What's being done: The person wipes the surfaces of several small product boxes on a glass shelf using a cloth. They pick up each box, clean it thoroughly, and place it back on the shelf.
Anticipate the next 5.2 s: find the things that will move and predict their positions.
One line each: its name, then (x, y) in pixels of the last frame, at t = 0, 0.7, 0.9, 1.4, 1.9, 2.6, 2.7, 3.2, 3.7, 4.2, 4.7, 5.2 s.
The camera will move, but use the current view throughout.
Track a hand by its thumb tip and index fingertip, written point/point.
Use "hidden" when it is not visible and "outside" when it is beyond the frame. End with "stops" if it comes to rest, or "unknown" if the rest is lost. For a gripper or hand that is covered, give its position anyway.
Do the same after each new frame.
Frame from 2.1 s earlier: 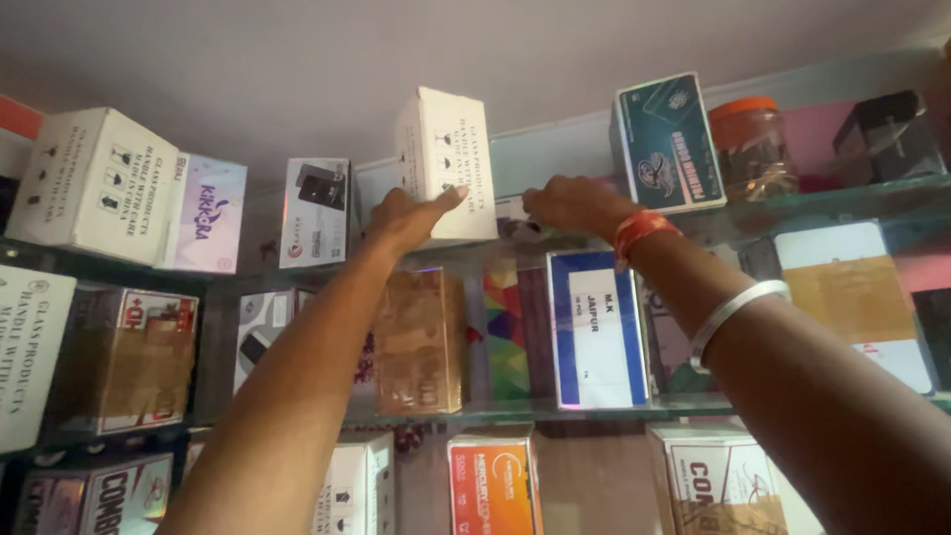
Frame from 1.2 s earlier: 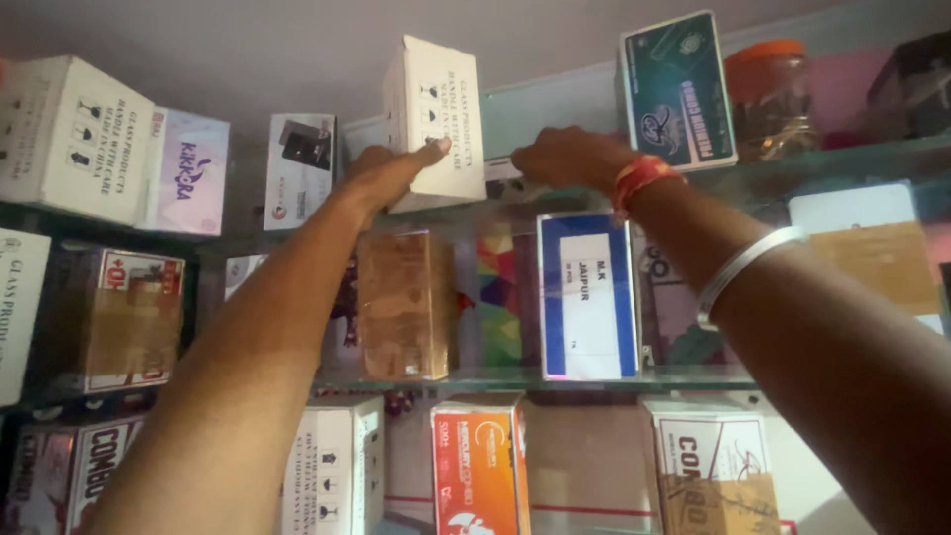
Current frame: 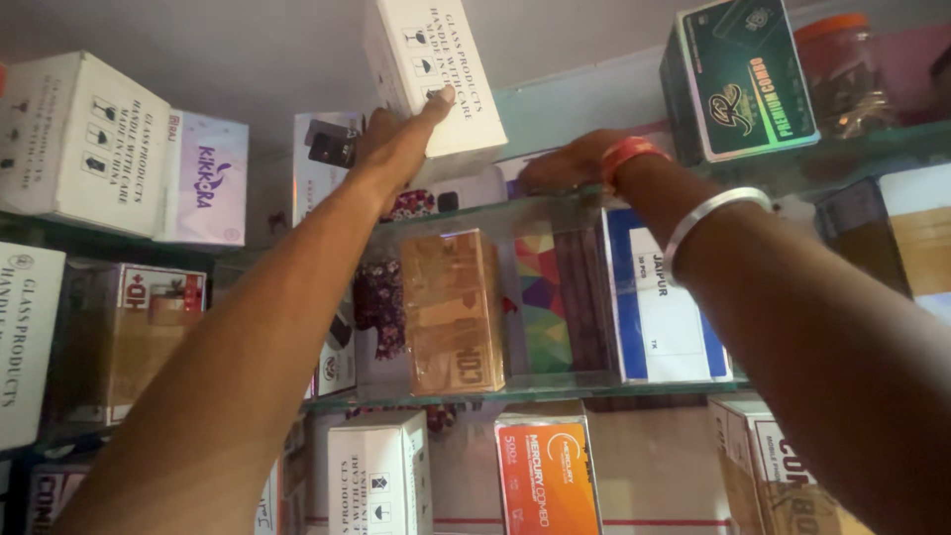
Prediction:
white cardboard 'Glass Products' box: (435, 77) (458, 76) (492, 72) (527, 65) (561, 63) (567, 85) (563, 84) (560, 86) (562, 98) (566, 102) (566, 99) (559, 99)
grey cleaning cloth: hidden (511, 192) (511, 192) (515, 188) (546, 201) (534, 207) (518, 211) (432, 213) (489, 165) (545, 179) (523, 180) (527, 184)
left hand: (448, 99)/(426, 120) (478, 83)/(417, 103) (498, 78)/(444, 95) (503, 150)/(478, 168) (580, 172)/(565, 204) (545, 201)/(534, 218) (530, 207)/(520, 220) (427, 200)/(420, 200) (481, 154)/(477, 139) (534, 186)/(536, 192) (513, 217)/(512, 227) (493, 203)/(488, 211)
right hand: (526, 183)/(540, 197) (525, 72)/(526, 114) (522, 89)/(510, 112) (567, 81)/(583, 69) (612, 56)/(604, 47) (603, 68)/(597, 61) (601, 69)/(596, 66) (599, 72)/(591, 73) (597, 84)/(592, 72) (605, 87)/(598, 67) (604, 80)/(599, 60) (600, 77)/(592, 66)

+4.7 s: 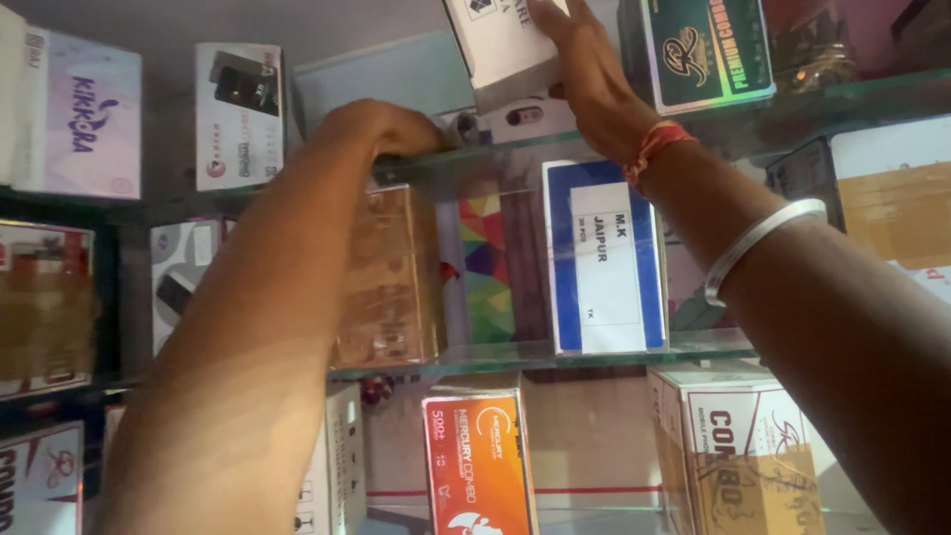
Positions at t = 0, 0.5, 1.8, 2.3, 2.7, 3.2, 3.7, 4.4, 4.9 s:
white cardboard 'Glass Products' box: (505, 37) (497, 36) (505, 37) (508, 40) (503, 48) (509, 52) (508, 43) (477, 2) outside
grey cleaning cloth: (458, 131) (464, 137) (347, 97) (517, 126) (512, 131) (408, 153) (357, 140) (304, 28) outside
left hand: (450, 174)/(451, 186) (429, 158)/(426, 167) (341, 92)/(353, 87) (482, 160)/(520, 153) (484, 167)/(514, 169) (369, 173)/(376, 178) (338, 149)/(334, 149) (294, 35)/outside outside
right hand: (545, 14)/outside (539, 8)/outside (555, 19)/(546, 3) (562, 13)/(553, 4) (564, 19)/(551, 12) (569, 27)/(554, 21) (565, 21)/(548, 23) outside (493, 7)/(502, 11)

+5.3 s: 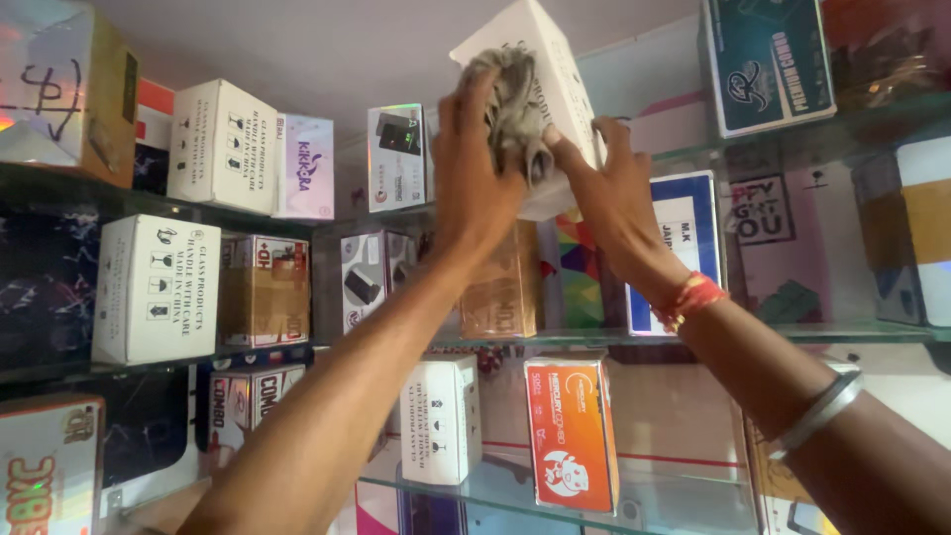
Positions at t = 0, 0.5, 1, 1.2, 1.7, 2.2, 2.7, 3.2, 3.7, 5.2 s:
white cardboard 'Glass Products' box: (532, 104) (524, 120) (548, 125) (546, 131) (534, 139) (532, 131) (506, 139) (500, 121) (490, 120) (493, 193)
grey cleaning cloth: (510, 107) (475, 146) (528, 162) (516, 134) (453, 96) (489, 139) (438, 112) (469, 146) (435, 170) (390, 188)
left hand: (512, 155)/(489, 68) (492, 175)/(435, 102) (534, 195)/(506, 118) (528, 162)/(509, 83) (452, 94)/(428, 28) (505, 174)/(481, 97) (444, 118)/(396, 78) (489, 139)/(450, 105) (452, 174)/(443, 156) (375, 153)/(409, 166)
right hand: (551, 135)/(585, 125) (597, 146)/(576, 137) (613, 139)/(568, 135) (602, 153)/(563, 159) (591, 164)/(554, 164) (547, 168)/(536, 184) (498, 232)/(574, 131) (490, 218)/(574, 96) (539, 170)/(567, 161) (525, 291)/(579, 173)

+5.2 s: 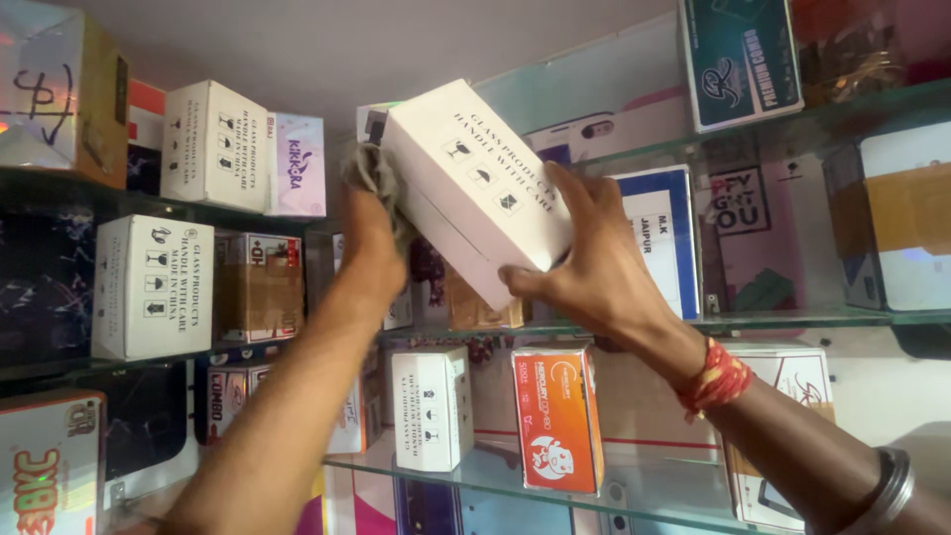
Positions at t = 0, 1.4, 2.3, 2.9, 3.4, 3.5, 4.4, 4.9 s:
white cardboard 'Glass Products' box: (478, 190) (507, 187) (509, 120) (500, 130) (494, 159) (490, 159) (527, 153) (466, 196)
grey cleaning cloth: (380, 186) (394, 171) (472, 182) (429, 145) (406, 134) (402, 136) (480, 236) (375, 137)
left hand: (364, 152)/(398, 163) (411, 175)/(400, 136) (457, 207)/(477, 172) (474, 123)/(406, 99) (457, 143)/(388, 104) (452, 147)/(383, 106) (499, 215)/(448, 153) (425, 139)/(406, 102)
right hand: (511, 283)/(561, 169) (531, 268)/(598, 106) (506, 183)/(605, 59) (511, 200)/(607, 107) (537, 171)/(567, 142) (561, 160)/(538, 154) (570, 141)/(519, 144) (517, 236)/(510, 175)

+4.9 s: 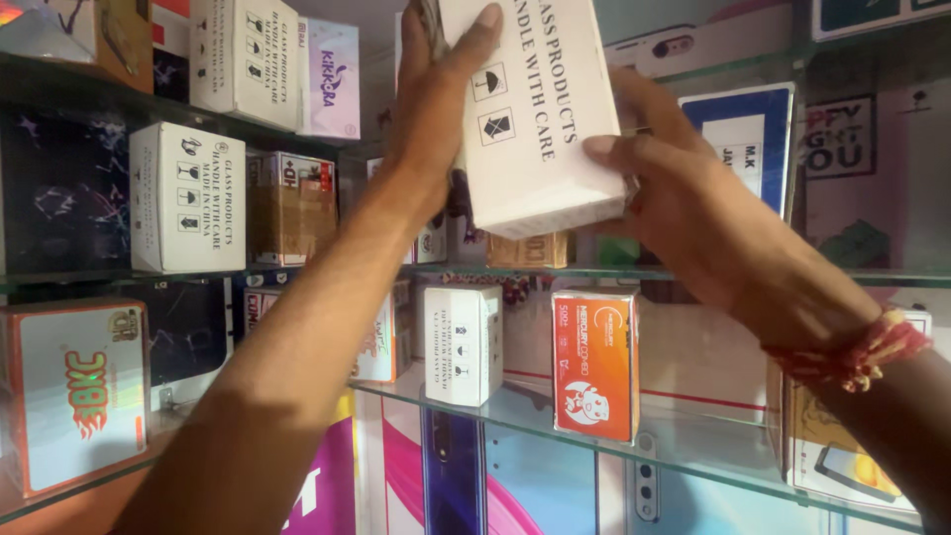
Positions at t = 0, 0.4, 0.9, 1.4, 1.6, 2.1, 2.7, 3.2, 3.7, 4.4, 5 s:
white cardboard 'Glass Products' box: (535, 104) (536, 94) (600, 64) (592, 51) (597, 42) (607, 5) outside outside outside (620, 13) (622, 22)
grey cleaning cloth: (431, 27) (442, 29) (488, 221) (542, 184) (561, 196) (544, 147) (562, 128) (566, 142) (576, 141) (583, 150) (590, 156)
left hand: (493, 26)/outside (491, 44)/(462, 1) (474, 164)/(493, 172) (470, 102)/(530, 158) (521, 100)/(551, 150) (576, 144)/(526, 105) (572, 81)/(549, 33) (572, 92)/outside (581, 62)/(573, 23) (578, 87)/(565, 97) (580, 91)/(561, 95)
right hand: (599, 151)/(591, 80) (581, 133)/(597, 71) (646, 78)/(636, 70) (610, 113)/(594, 120) (568, 131)/(597, 105) (573, 114)/(667, 52) (619, 49)/outside (661, 4)/outside (649, 30)/outside (656, 48)/(670, 41) (650, 67)/(677, 65)

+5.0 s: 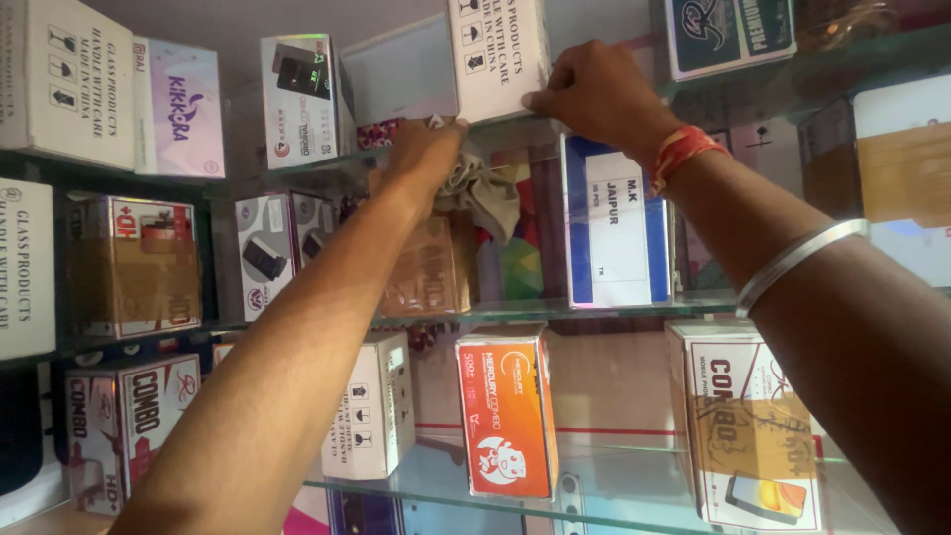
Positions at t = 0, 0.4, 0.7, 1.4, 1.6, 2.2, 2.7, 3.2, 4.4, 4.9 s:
white cardboard 'Glass Products' box: (498, 53) (494, 50) (491, 46) (491, 40) (489, 43) (491, 36) (495, 43) (497, 51) (496, 45) (487, 42)
grey cleaning cloth: (480, 189) (478, 183) (472, 181) (471, 185) (470, 187) (476, 195) (479, 204) (483, 211) (478, 220) (474, 217)

